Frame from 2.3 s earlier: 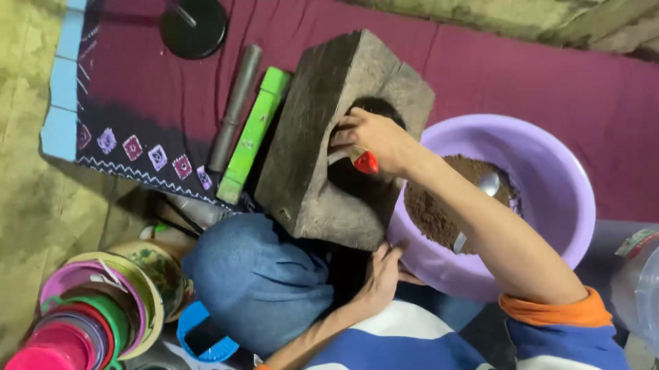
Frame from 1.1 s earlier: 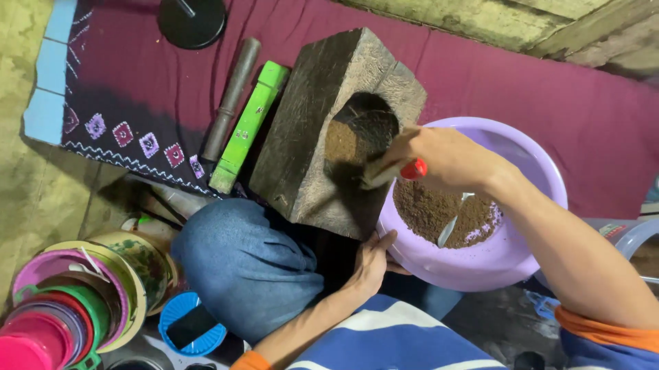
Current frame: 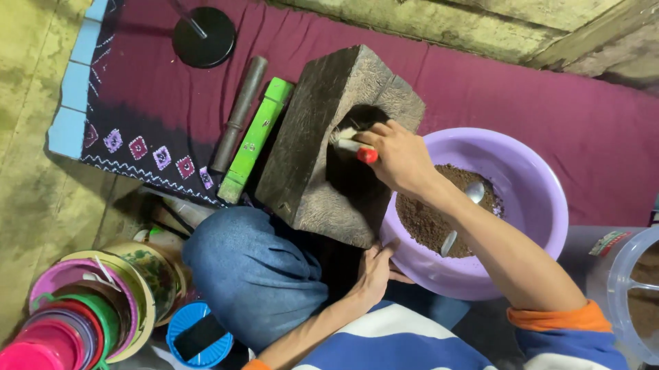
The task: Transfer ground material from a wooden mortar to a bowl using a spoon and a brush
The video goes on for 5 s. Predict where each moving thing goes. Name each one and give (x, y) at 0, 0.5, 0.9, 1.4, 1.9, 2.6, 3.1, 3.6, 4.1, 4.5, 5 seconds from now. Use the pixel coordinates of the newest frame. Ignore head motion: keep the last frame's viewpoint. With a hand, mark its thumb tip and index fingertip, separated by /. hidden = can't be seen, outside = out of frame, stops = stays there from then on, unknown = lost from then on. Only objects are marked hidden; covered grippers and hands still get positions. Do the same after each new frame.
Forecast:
wooden brush with red-tipped handle: (353, 147) (362, 157) (361, 139) (351, 137) (368, 142) (389, 144) (368, 167) (357, 170) (353, 160) (395, 172) (383, 181)
right hand: (367, 155)/(360, 143) (359, 168)/(358, 158) (347, 161)/(373, 160) (346, 148)/(359, 143) (367, 165)/(376, 157) (381, 161)/(398, 148) (384, 181)/(386, 167) (348, 175)/(347, 166) (333, 163)/(328, 152) (394, 175)/(382, 184) (383, 175)/(394, 185)

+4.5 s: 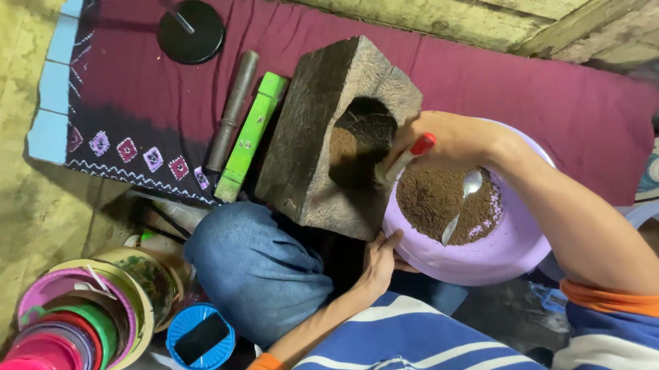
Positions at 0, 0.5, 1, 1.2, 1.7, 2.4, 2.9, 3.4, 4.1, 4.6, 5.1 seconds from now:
wooden brush with red-tipped handle: (401, 162) (387, 172) (350, 146) (391, 170) (370, 134) (361, 164) (358, 159) (354, 148) (354, 145) (392, 151) (406, 168)
left hand: (400, 227)/(403, 234) (401, 227)/(402, 232) (401, 227)/(403, 230) (402, 230)/(404, 230) (402, 231)/(405, 229) (401, 234)/(405, 232) (402, 235)/(395, 222) (405, 233)/(400, 222) (403, 232)/(407, 230) (401, 232)/(401, 225) (402, 230)/(400, 224)
right hand: (399, 165)/(388, 175) (386, 166)/(398, 176) (364, 148)/(373, 145) (392, 181)/(381, 176) (338, 146)/(346, 113) (344, 173)/(339, 147) (355, 160)/(340, 137) (344, 154)/(336, 138) (344, 150)/(344, 129) (399, 149)/(366, 164) (409, 174)/(389, 168)

